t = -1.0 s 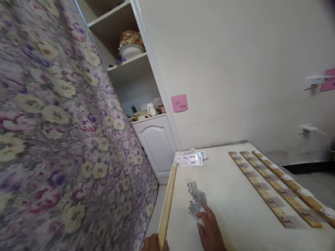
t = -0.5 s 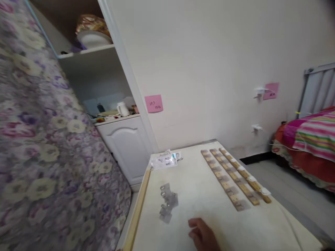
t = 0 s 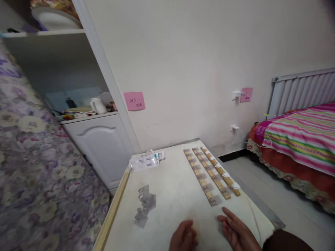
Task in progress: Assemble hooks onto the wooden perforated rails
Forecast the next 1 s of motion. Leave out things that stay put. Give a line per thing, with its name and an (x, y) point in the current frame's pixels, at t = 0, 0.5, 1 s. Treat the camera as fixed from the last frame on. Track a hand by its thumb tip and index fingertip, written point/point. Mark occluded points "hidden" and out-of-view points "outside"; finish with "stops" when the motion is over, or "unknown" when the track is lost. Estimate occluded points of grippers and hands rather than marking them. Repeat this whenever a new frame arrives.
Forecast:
left hand: (194, 230)/(193, 226) (210, 208)/(211, 204) (207, 202)/(207, 203)
right hand: (226, 218)/(223, 209) (220, 212)/(217, 205) (215, 207)/(212, 202)

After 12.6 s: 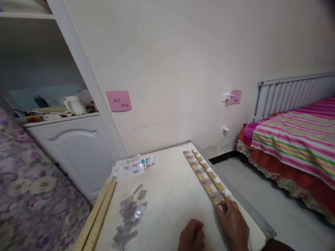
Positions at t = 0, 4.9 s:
pile of clear adhesive hooks: (130, 217) (132, 224)
right hand: (219, 205)/(221, 205) (137, 214)/(138, 210)

